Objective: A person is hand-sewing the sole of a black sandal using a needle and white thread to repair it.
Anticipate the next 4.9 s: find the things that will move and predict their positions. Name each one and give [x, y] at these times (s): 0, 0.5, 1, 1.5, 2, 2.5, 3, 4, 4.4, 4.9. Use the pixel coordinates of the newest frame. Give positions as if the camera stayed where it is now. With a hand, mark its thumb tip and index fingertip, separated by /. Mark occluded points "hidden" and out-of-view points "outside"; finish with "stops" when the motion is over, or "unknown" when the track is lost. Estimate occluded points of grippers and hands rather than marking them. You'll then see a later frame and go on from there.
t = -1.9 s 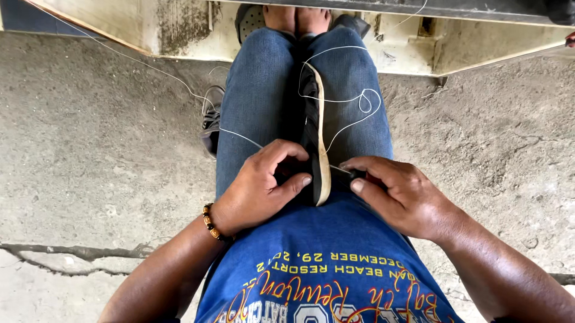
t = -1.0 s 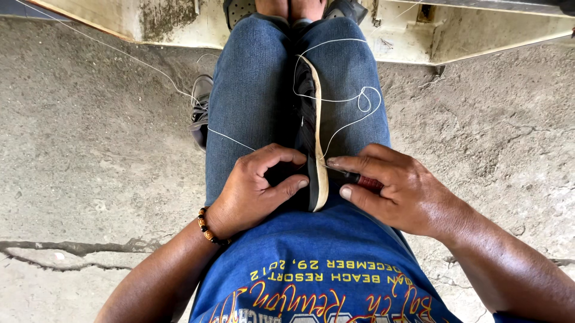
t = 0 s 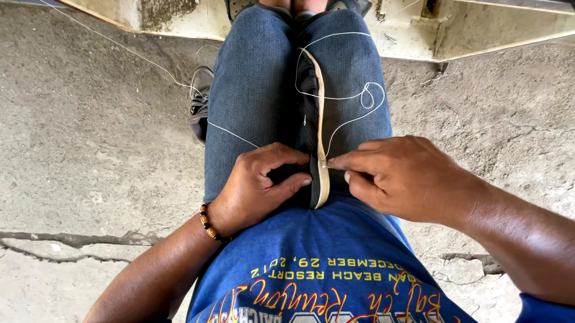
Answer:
red-handled stitching awl: [350, 172] [343, 170] [365, 160] [353, 166] [350, 163] [341, 163] [346, 164] [343, 169] [374, 158] [346, 170]
white sewing thread: [348, 123] [348, 123] [348, 123] [348, 123] [343, 126] [342, 126] [343, 124] [347, 123] [344, 156] [327, 159]
left hand: [310, 177]/[309, 163] [309, 176]/[308, 160] [309, 173]/[312, 157] [308, 173]/[309, 161] [300, 175]/[301, 164] [294, 171]/[302, 158] [300, 174]/[306, 158] [325, 188]/[309, 150] [320, 180]/[311, 147] [243, 147]/[259, 126]
right hand: [348, 177]/[328, 166] [334, 174]/[347, 174] [356, 176]/[344, 156] [338, 172]/[337, 165] [337, 171]/[337, 160] [331, 171]/[333, 162] [318, 171]/[346, 161] [330, 170]/[329, 158] [371, 164]/[365, 156] [322, 177]/[331, 161]

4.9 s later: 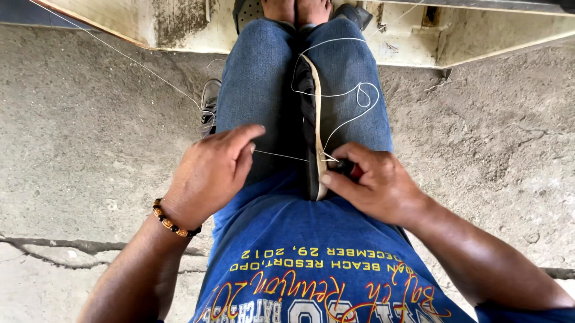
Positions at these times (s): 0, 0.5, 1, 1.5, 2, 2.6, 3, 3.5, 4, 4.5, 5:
red-handled stitching awl: [347, 167] [352, 158] [407, 179] [417, 167] [493, 129] [418, 120] [460, 98] [439, 110] [355, 162] [355, 167] [354, 172]
white sewing thread: [329, 157] [329, 157] [355, 156] [377, 153] [368, 145] [353, 145] [348, 120] [354, 135] [327, 158] [317, 167] [324, 166]
left hand: [249, 146]/[264, 126] [302, 170]/[304, 160] [294, 164]/[307, 147] [381, 127]/[379, 129] [338, 160]/[339, 142] [359, 48]/[350, 55] [295, 165]/[300, 158] [312, 172]/[308, 151] [304, 165]/[312, 150] [290, 184]/[279, 191] [303, 175]/[297, 161]
right hand: [324, 174]/[332, 159] [344, 159]/[334, 147] [411, 170]/[388, 168] [378, 182]/[391, 179] [448, 142]/[445, 128] [382, 126]/[385, 100] [442, 88]/[456, 47] [416, 107]/[411, 93] [337, 165]/[334, 162] [336, 167]/[333, 165] [335, 173]/[334, 172]

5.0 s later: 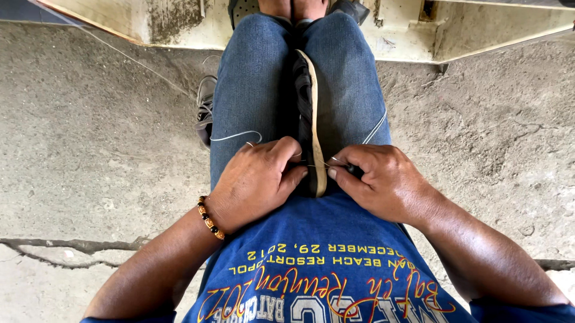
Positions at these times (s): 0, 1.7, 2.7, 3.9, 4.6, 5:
black sandal with cream sole: [309, 124] [314, 129] [309, 123] [326, 129] [325, 138] [322, 120]
red-handled stitching awl: [353, 169] [343, 159] [381, 161] [411, 167] [416, 148] [370, 179]
white sewing thread: [323, 163] [266, 126] [266, 126] [382, 128] [391, 127] [375, 134]
right hand: [334, 170]/[334, 169] [315, 172]/[317, 128] [360, 156]/[351, 147] [379, 172]/[375, 89] [391, 147]/[386, 137] [329, 191]/[337, 149]

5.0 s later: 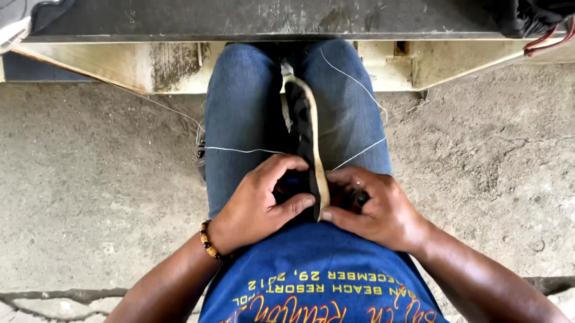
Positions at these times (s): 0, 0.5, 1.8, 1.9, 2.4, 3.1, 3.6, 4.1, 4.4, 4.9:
red-handled stitching awl: [358, 197] [367, 194] [366, 195] [366, 195] [368, 191] [345, 193] [361, 178] [349, 184] [352, 181] [346, 179]
white sewing thread: [358, 154] [358, 154] [358, 154] [358, 154] [358, 154] [358, 154] [358, 154] [358, 154] [357, 153] [347, 164]
left hand: [313, 193]/[310, 161] [314, 192]/[314, 171] [311, 193]/[309, 181] [311, 193]/[309, 181] [312, 194]/[310, 182] [313, 197]/[313, 185] [314, 193]/[314, 175] [314, 193]/[314, 180] [315, 194]/[313, 171] [302, 207]/[311, 209]
right hand: [320, 212]/[325, 172] [358, 201]/[346, 176] [354, 192]/[328, 177] [352, 194]/[329, 178] [357, 190]/[328, 178] [340, 191]/[330, 185] [354, 188]/[343, 174] [336, 188]/[333, 178] [341, 191]/[337, 175] [341, 188]/[337, 179]

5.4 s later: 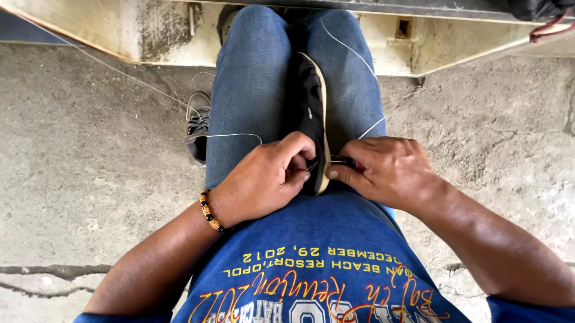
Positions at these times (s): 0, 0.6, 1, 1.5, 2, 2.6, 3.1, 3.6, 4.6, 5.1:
black sandal with cream sole: [314, 124] [314, 118] [311, 119] [312, 123] [311, 122] [310, 105] [320, 185] [318, 79] [316, 121] [309, 123]
red-handled stitching awl: [349, 162] [343, 151] [347, 158] [349, 166] [355, 156] [498, 188] [364, 154] [558, 92] [365, 160] [358, 166]
white sewing thread: [313, 166] [336, 153] [331, 148] [303, 157] [331, 154] [377, 156] [444, 87] [398, 116] [333, 156] [326, 160]
left hand: [306, 176]/[312, 157] [329, 189]/[332, 135] [298, 164]/[309, 122] [178, 105]/[181, 88] [304, 168]/[305, 157] [330, 164]/[324, 138] [435, 100]/[441, 87] [381, 143]/[371, 145] [310, 182]/[293, 184] [305, 179]/[292, 182]
right hand: [330, 171]/[347, 159] [352, 156]/[347, 153] [309, 186]/[337, 158] [330, 175]/[333, 157] [344, 159]/[336, 146] [507, 183]/[466, 188] [339, 157]/[343, 160] [508, 97]/[506, 62] [340, 163]/[338, 160] [332, 167]/[330, 163]

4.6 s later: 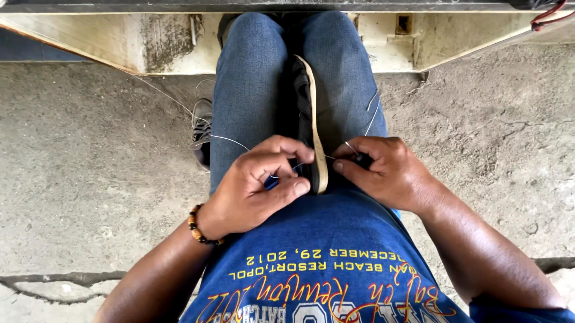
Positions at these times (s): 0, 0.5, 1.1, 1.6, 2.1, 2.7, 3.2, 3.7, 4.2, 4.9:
red-handled stitching awl: [362, 159] [355, 166] [356, 167] [351, 169] [361, 176] [364, 179] [341, 177] [362, 170] [359, 164] [359, 159]
white sewing thread: [330, 157] [323, 161] [324, 163] [321, 166] [336, 139] [336, 139] [336, 139] [336, 139] [336, 139] [291, 161]
left hand: [306, 183]/[289, 186] [302, 181]/[290, 184] [291, 169]/[294, 156] [303, 170]/[275, 166] [291, 177]/[288, 164] [309, 184]/[305, 170] [315, 184]/[309, 170] [314, 184]/[314, 167] [316, 183]/[312, 164] [257, 165]/[256, 163]
right hand: [337, 164]/[335, 160] [329, 167]/[327, 164] [331, 168]/[330, 166] [328, 169]/[328, 167] [347, 186]/[332, 158] [348, 181]/[325, 164] [344, 184]/[347, 178] [356, 178]/[335, 167] [344, 173]/[342, 164] [345, 171]/[341, 156]

